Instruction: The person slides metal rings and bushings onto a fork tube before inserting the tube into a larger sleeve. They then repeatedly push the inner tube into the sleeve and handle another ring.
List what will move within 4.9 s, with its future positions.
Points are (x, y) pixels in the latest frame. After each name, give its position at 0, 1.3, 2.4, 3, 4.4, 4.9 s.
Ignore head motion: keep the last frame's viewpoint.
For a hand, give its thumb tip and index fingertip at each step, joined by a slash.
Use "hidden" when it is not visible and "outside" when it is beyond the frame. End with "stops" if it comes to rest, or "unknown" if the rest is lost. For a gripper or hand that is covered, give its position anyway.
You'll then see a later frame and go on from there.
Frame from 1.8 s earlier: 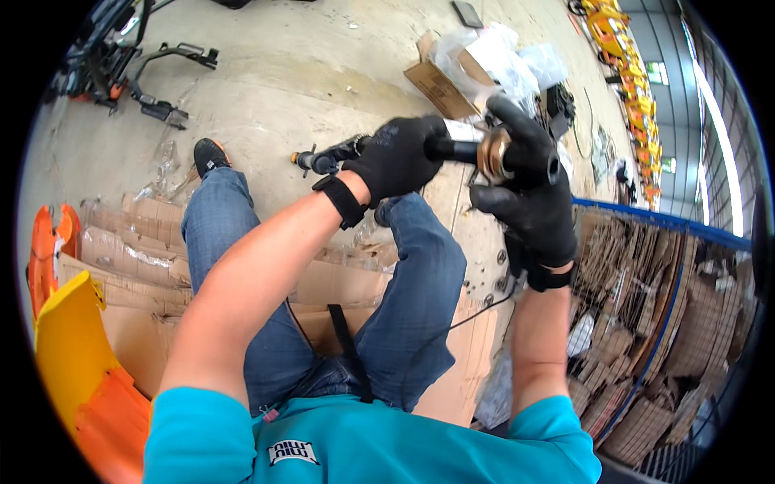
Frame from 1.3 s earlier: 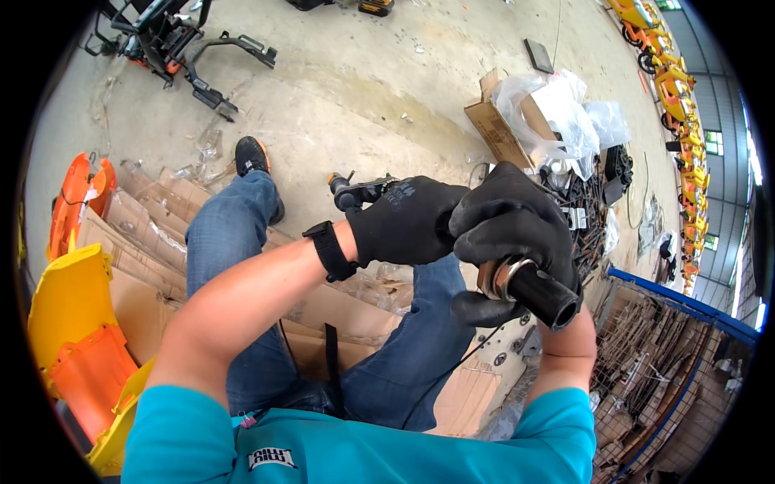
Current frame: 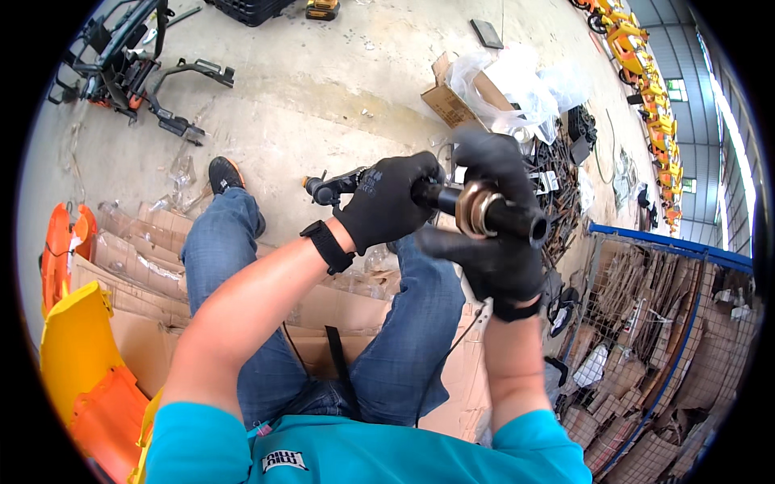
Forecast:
black front fork with steering tube: (432, 196) (430, 189) (430, 192) (442, 193) (450, 196) (448, 187)
large brass flanged nut: (470, 208) (458, 198) (467, 213) (485, 207) (492, 218) (487, 203)
small brass lock nut: (484, 212) (481, 199) (499, 215) (513, 207) (537, 216) (528, 202)
left hand: (438, 199)/(438, 183) (435, 194)/(428, 182) (443, 194)/(431, 180) (450, 188)/(442, 176) (452, 194)/(447, 179) (447, 188)/(442, 176)
right hand: (422, 232)/(457, 161) (410, 197)/(461, 153) (424, 209)/(448, 187) (447, 220)/(466, 172) (452, 238)/(465, 192) (448, 209)/(478, 147)

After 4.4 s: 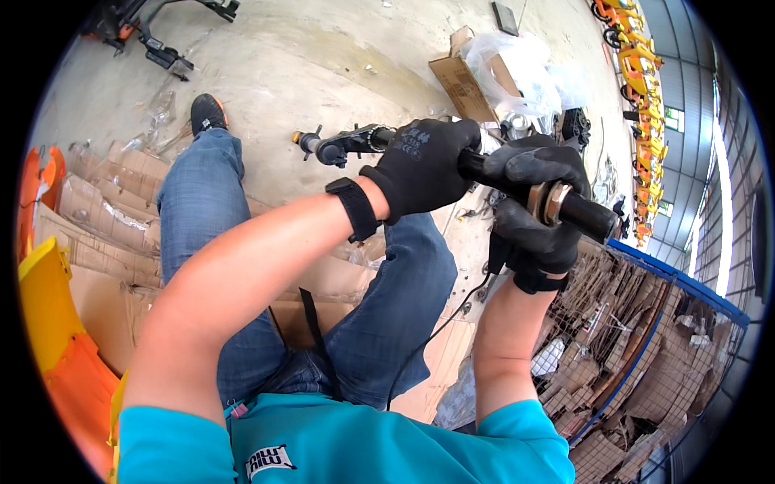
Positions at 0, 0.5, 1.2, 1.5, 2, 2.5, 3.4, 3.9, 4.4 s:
large brass flanged nut: (539, 200) (535, 183) (527, 198) (527, 210) (531, 201) (541, 181) (531, 199) (535, 190) (540, 191)
small brass lock nut: (556, 203) (549, 188) (544, 203) (548, 214) (552, 206) (558, 185) (547, 202) (549, 193) (549, 196)
right hand: (491, 213)/(516, 167) (493, 180)/(534, 124) (479, 189)/(527, 135) (475, 248)/(508, 146) (488, 186)/(516, 163) (490, 162)/(547, 123) (482, 197)/(511, 165) (507, 170)/(532, 163) (499, 165)/(528, 159)

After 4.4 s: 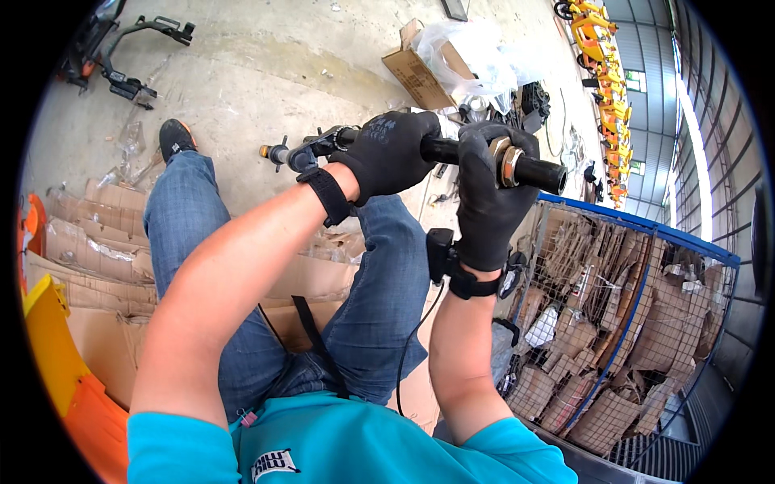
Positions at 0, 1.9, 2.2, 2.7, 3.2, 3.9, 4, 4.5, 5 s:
black front fork with steering tube: (435, 149) (438, 155) (435, 154) (435, 154) (438, 158) (437, 156) (437, 155) (436, 159) (415, 152)
left hand: (437, 152)/(435, 140) (433, 159)/(432, 148) (431, 159)/(430, 146) (430, 162)/(432, 147) (431, 162)/(431, 150) (431, 160)/(432, 149) (432, 160)/(431, 149) (433, 177)/(440, 158) (403, 64)/(413, 70)
right hand: (456, 143)/(483, 134) (506, 191)/(525, 146) (496, 187)/(518, 154) (494, 192)/(517, 151) (499, 197)/(521, 149) (497, 195)/(528, 149) (498, 197)/(527, 149) (476, 191)/(510, 147) (479, 176)/(508, 137)

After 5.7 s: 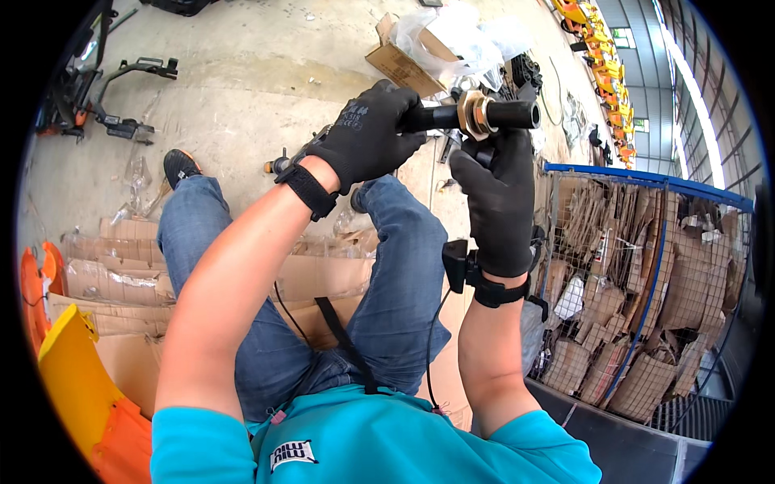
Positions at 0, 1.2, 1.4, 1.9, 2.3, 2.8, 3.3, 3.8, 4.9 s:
black front fork with steering tube: (419, 120) (415, 112) (416, 117) (415, 120) (414, 121) (421, 136) (412, 151) (413, 133) (416, 125)
large brass flanged nut: (467, 115) (459, 108) (461, 111) (461, 112) (463, 115) (466, 131) (487, 158) (486, 128) (480, 141)
small brass lock nut: (482, 115) (474, 107) (475, 112) (471, 115) (474, 119) (479, 139) (512, 162) (510, 132) (496, 153)
left hand: (419, 137)/(414, 108) (415, 127)/(419, 90) (415, 128)/(421, 93) (412, 128)/(419, 94) (409, 126)/(418, 94) (431, 147)/(446, 102) (428, 168)/(450, 144) (444, 137)/(444, 113) (438, 137)/(434, 119)
right hand: (450, 156)/(478, 109) (436, 126)/(427, 110) (446, 131)/(436, 116) (474, 137)/(490, 91) (456, 141)/(474, 84) (433, 161)/(441, 112) (482, 215)/(467, 155) (455, 131)/(458, 110) (455, 119)/(458, 95)

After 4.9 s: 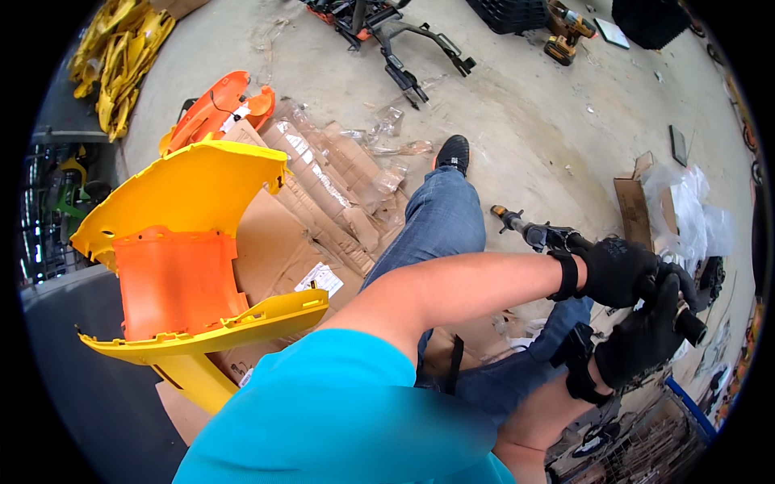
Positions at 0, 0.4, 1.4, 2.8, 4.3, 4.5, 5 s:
black front fork with steering tube: (630, 276) (614, 298) (624, 292) (631, 306) (638, 292) (634, 300) (634, 290)
left hand: (637, 297)/(643, 281) (626, 314)/(655, 297) (635, 304)/(664, 284) (641, 304)/(674, 294) (634, 292)/(648, 285) (641, 300)/(674, 287) (637, 293)/(642, 277)
right hand: (657, 293)/(670, 276) (630, 344)/(649, 307) (631, 315)/(655, 297) (622, 347)/(654, 298) (645, 310)/(675, 270) (630, 341)/(655, 294) (648, 288)/(678, 273)

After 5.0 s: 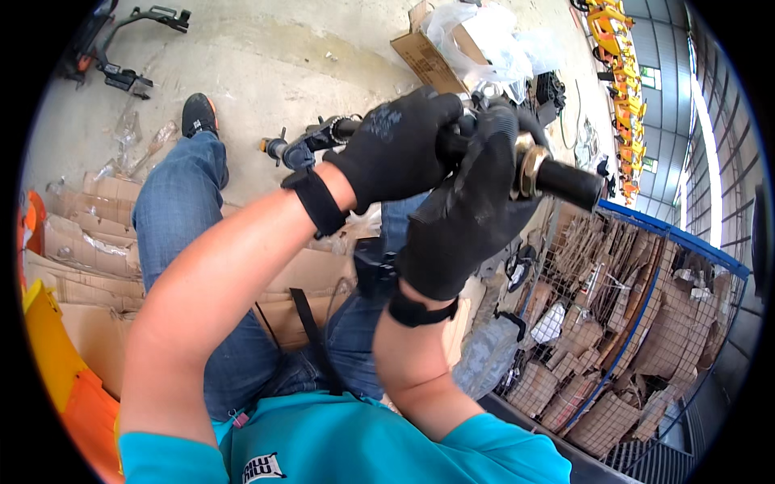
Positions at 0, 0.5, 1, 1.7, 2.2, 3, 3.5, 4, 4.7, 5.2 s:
black front fork with steering tube: (449, 145) (455, 151) (459, 142) (458, 155) (445, 163) (431, 164) (434, 185) (417, 155) (421, 161) (412, 185)
large brass flanged nut: (519, 167) (515, 164) (519, 153) (527, 177) (517, 187) (498, 199) (488, 184) (477, 169) (489, 181) (485, 210)
small brass lock nut: (533, 172) (534, 169) (540, 163) (543, 183) (539, 192) (527, 203) (540, 215) (507, 173) (506, 178) (512, 204)
left hand: (455, 146)/(452, 125) (461, 147)/(472, 123) (463, 144)/(480, 123) (459, 152)/(459, 126) (468, 163)/(490, 133) (463, 183)/(493, 149) (457, 182)/(458, 165) (437, 160)/(431, 137) (435, 163)/(438, 139) (435, 186)/(474, 151)
right hand: (463, 137)/(505, 100) (475, 177)/(493, 139) (471, 164)/(499, 92) (477, 142)/(511, 119) (483, 232)/(491, 177) (452, 241)/(462, 179) (462, 251)/(491, 213) (430, 172)/(480, 95) (457, 133)/(496, 105) (441, 252)/(444, 181)

